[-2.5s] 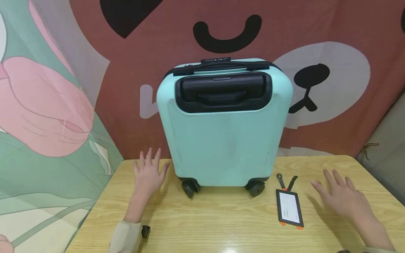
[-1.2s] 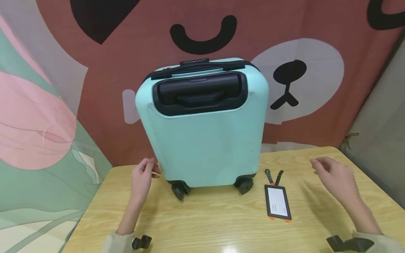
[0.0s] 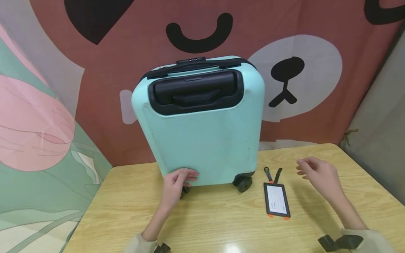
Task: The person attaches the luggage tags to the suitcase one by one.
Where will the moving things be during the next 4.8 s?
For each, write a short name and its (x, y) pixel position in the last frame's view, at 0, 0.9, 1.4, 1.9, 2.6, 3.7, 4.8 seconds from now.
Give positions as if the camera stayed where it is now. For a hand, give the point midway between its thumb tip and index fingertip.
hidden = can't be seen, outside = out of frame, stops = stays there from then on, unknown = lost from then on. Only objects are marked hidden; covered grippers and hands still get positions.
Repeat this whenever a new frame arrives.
left hand: (193, 171) (243, 174) (256, 178) (263, 180) (265, 183) (266, 188) (266, 188)
right hand: (300, 162) (295, 165) (293, 166) (292, 168) (289, 171) (286, 178) (285, 180)

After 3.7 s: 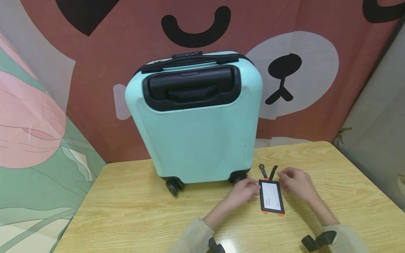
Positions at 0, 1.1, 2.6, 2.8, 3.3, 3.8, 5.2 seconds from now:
black and orange luggage tag: (271, 196) (271, 194) (273, 189) (273, 189) (272, 189) (272, 188) (271, 186)
left hand: (261, 186) (262, 185) (262, 179) (262, 178) (262, 178) (262, 177) (262, 172)
right hand: (281, 175) (280, 178) (279, 170) (278, 169) (279, 168) (279, 168) (281, 164)

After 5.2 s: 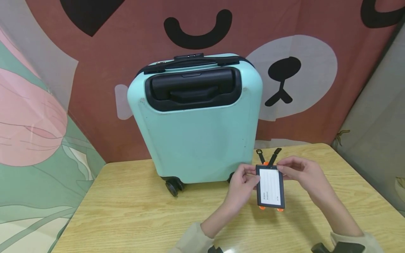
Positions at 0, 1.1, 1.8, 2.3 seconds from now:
black and orange luggage tag: (270, 186) (269, 185) (266, 176) (270, 159)
left hand: (261, 173) (260, 170) (257, 162) (260, 144)
right hand: (280, 165) (280, 163) (281, 160) (286, 144)

